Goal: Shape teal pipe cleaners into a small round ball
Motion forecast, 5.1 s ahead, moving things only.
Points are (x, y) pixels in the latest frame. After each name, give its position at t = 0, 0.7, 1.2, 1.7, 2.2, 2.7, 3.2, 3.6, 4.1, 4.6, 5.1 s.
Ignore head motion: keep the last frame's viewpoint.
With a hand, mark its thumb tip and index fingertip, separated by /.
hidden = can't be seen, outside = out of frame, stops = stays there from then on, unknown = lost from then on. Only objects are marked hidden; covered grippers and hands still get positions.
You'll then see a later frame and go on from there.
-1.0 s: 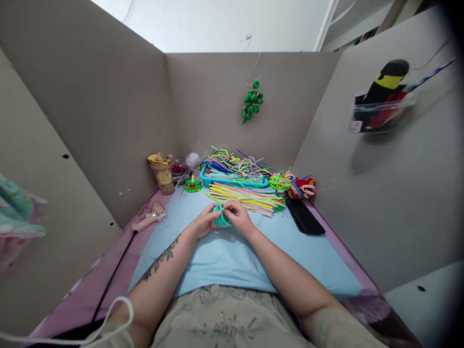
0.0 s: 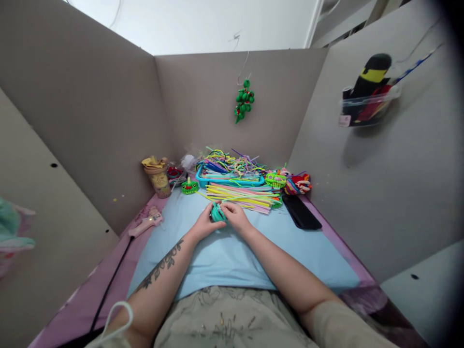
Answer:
left hand: (225, 224)/(221, 202) (217, 213)/(216, 211) (215, 211)/(216, 213) (215, 211)/(213, 208) (219, 219)/(221, 215) (218, 218)/(216, 216) (215, 214)/(215, 216) (216, 213)/(216, 217) (212, 209)/(212, 214) (218, 216)/(218, 216) (217, 218)/(217, 222)
right hand: (221, 207)/(218, 210) (220, 214)/(215, 209) (220, 213)/(218, 205) (220, 213)/(220, 208) (222, 218)/(221, 212) (222, 218)/(218, 211) (224, 217)/(219, 211) (223, 214)/(220, 213) stops

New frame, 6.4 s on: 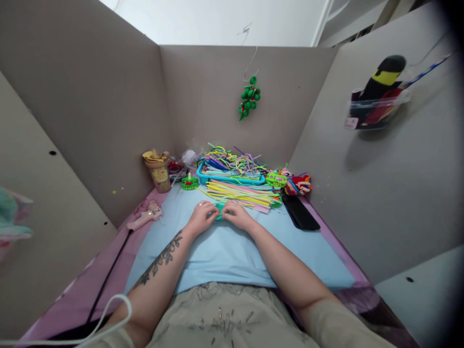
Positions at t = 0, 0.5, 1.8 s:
left hand: (218, 213)/(219, 216) (213, 205)/(213, 209) (218, 213)/(216, 217)
right hand: (220, 215)/(220, 216) (224, 213)/(223, 197) (220, 213)/(221, 217)

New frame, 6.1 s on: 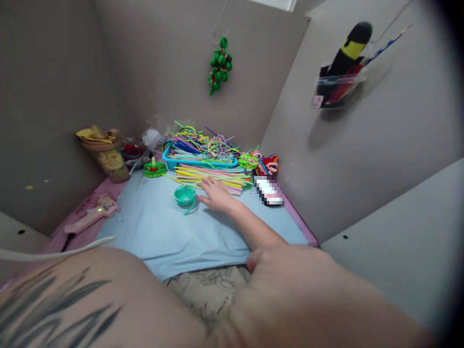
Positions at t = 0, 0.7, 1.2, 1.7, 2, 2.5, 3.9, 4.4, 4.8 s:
teal pipe cleaner ball: (185, 197) (185, 197) (192, 191) (197, 191) (196, 192) (192, 194) stops
right hand: (199, 198)/(197, 185) (196, 202)/(190, 194) (195, 198)/(193, 195) (204, 188)/(199, 187) (205, 186)/(201, 185) (201, 191)/(197, 189) (197, 197)/(194, 189) (197, 195)/(197, 196) (198, 195)/(197, 198)

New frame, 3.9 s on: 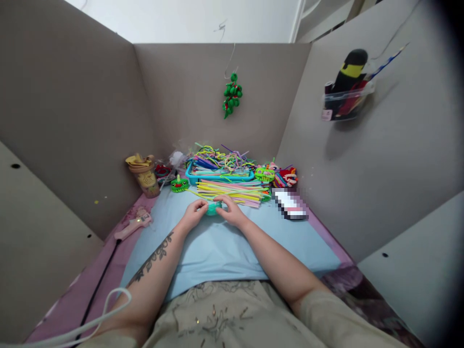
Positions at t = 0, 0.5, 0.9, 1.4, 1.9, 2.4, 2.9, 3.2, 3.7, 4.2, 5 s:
left hand: (209, 206)/(208, 209) (210, 206)/(210, 203) (211, 208)/(212, 207) (215, 210)/(214, 209) (214, 211)/(214, 211) (208, 206)/(208, 206) (206, 200)/(206, 204) (207, 201)/(202, 198) (206, 204)/(205, 203) stops
right hand: (218, 208)/(215, 201) (218, 206)/(218, 208) (218, 206)/(218, 209) (218, 206)/(218, 210) (217, 208)/(217, 211) (218, 206)/(216, 203) (218, 204)/(217, 205) (216, 206)/(214, 207) (215, 206)/(213, 207) (217, 205)/(216, 205) (216, 210)/(213, 211)

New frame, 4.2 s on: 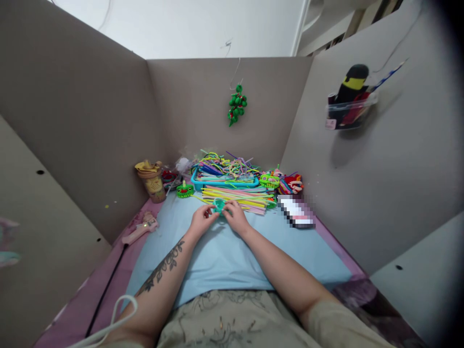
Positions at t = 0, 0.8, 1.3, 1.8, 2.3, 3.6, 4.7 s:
teal pipe cleaner ball: (219, 206) (218, 210) (218, 212) (219, 211) (220, 212) (224, 211) (220, 222)
right hand: (223, 211)/(221, 211) (222, 217)/(219, 217) (224, 218)/(220, 220) (224, 216)/(221, 217) (227, 212)/(224, 214) (226, 210)/(225, 199) (221, 216)/(219, 216)

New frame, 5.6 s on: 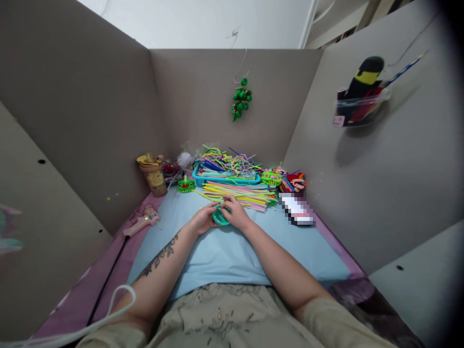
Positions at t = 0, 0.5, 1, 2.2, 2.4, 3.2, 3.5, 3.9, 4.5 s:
teal pipe cleaner ball: (220, 216) (222, 216) (224, 219) (221, 203) (221, 200) (218, 207) stops
left hand: (218, 209)/(221, 203) (220, 209)/(225, 204) (222, 212)/(226, 204) (214, 205)/(215, 208) (217, 206)/(217, 208) (217, 213)/(217, 212) (218, 215)/(220, 215) (220, 212)/(219, 208) (215, 211)/(214, 214)

